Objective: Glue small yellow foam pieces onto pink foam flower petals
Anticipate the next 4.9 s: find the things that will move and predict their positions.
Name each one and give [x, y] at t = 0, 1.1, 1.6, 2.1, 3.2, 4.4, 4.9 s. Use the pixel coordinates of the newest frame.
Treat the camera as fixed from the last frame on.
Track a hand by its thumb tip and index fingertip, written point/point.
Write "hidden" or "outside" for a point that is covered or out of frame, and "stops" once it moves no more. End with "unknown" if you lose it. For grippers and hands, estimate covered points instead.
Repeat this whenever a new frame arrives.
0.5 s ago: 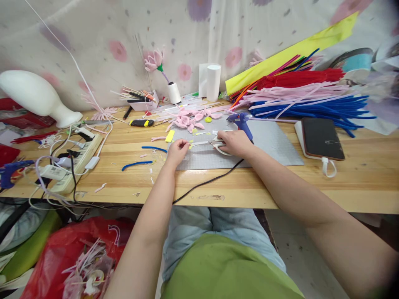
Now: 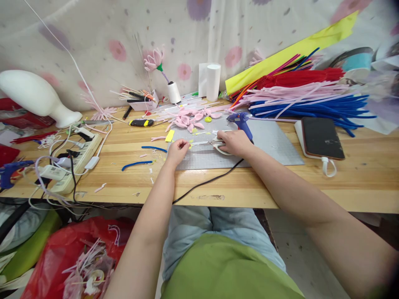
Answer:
white-handled scissors: [214, 145] [213, 146] [214, 145] hidden [258, 125] stops
right hand: [219, 145]/[219, 139] [213, 150]/[217, 142] [212, 148]/[218, 142] unknown

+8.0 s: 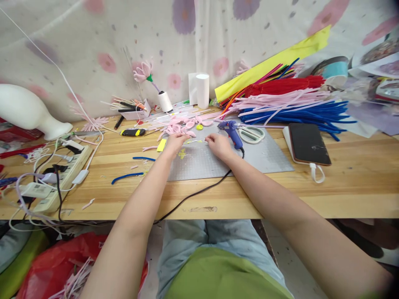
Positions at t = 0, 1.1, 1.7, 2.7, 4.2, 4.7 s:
short thin white stem: hidden hidden hidden [206, 142] [201, 141] [182, 144]
left hand: [189, 136]/[188, 138] [191, 144]/[190, 146] [180, 139]/[180, 142] [202, 150]/[205, 135] [201, 143]/[194, 133] [186, 141]/[179, 136]

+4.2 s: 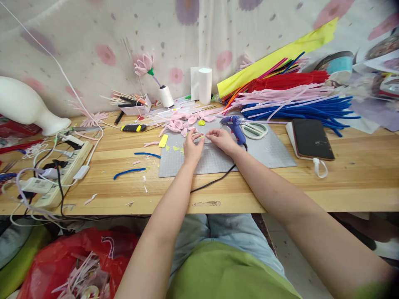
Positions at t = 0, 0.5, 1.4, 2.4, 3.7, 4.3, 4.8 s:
blue hot glue gun: [234, 125] [234, 125] [234, 125] [234, 125] [215, 137] [212, 140] [212, 140]
short thin white stem: [204, 136] [184, 139] [170, 144] [194, 140] [188, 143] stops
left hand: [203, 138]/[196, 128] [188, 136]/[181, 131] [174, 140]/[166, 136] [196, 142]/[195, 141] [186, 147]/[188, 148] stops
right hand: [205, 136]/[206, 137] [213, 136]/[211, 137] [211, 135]/[206, 132] [194, 138]/[199, 132] [208, 147]/[213, 147] [205, 150]/[206, 146] [206, 149]/[208, 146]

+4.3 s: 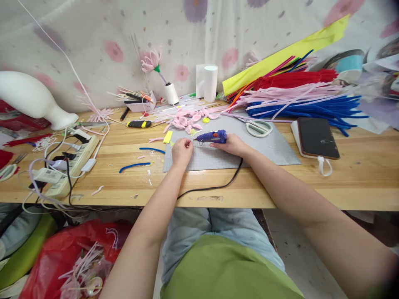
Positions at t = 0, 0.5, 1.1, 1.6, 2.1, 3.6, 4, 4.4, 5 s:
blue hot glue gun: [216, 137] [216, 136] [216, 136] [228, 126] [237, 119] stops
tiny yellow foam piece: hidden hidden hidden hidden [189, 142] [189, 144] [196, 142] [200, 143] [201, 138]
short thin white stem: [192, 140] [193, 140] [193, 140] [190, 138] [183, 132] [180, 135] [184, 137] [196, 143] [193, 138]
left hand: [190, 143]/[192, 145] [190, 143]/[192, 145] [190, 144]/[192, 145] [189, 140]/[190, 140] [184, 132]/[184, 133] [181, 136]/[180, 136] [186, 138]/[186, 139] [197, 145]/[196, 146] [194, 140]/[193, 142]
right hand: [209, 146]/[210, 143] [210, 145]/[211, 143] [209, 144]/[212, 143] [219, 134]/[223, 135] [228, 127]/[236, 125] [190, 143]/[190, 143] [197, 141]/[198, 137] [202, 143]/[204, 138] [202, 139]/[207, 135]

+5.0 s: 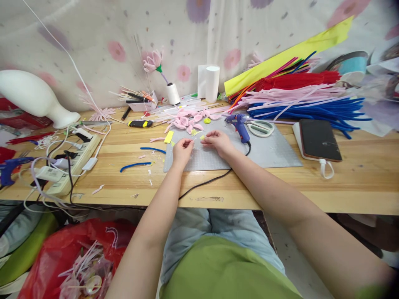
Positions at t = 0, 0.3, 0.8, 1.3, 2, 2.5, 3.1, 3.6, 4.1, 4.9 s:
tiny yellow foam piece: [202, 139] [196, 138] [196, 138] [195, 139] [197, 140] [196, 142] [197, 143] [197, 142] [197, 140] [190, 146]

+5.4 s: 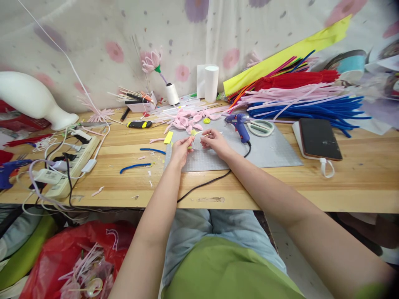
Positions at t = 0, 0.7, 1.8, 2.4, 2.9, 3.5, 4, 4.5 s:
white-handled scissors: [257, 126] [257, 126] [257, 126] [257, 126] [256, 126] [260, 109] [235, 122] [211, 147]
tiny yellow foam piece: [191, 144] [193, 144] [199, 143] [200, 141] [197, 142] [196, 143] [189, 140] [187, 140]
left hand: [195, 137]/[194, 138] [197, 138]/[195, 143] [202, 144]/[198, 146] [201, 143]/[199, 145] [198, 144]/[197, 146] [196, 143]/[197, 145] [190, 140]/[190, 141] [189, 140]/[189, 140]
right hand: [199, 138]/[203, 135] [199, 142]/[201, 140] [197, 143]/[199, 136] [198, 139]/[202, 135] [262, 126]/[261, 123] [268, 115]/[259, 120] [227, 130]/[233, 129] [207, 153]/[213, 146]

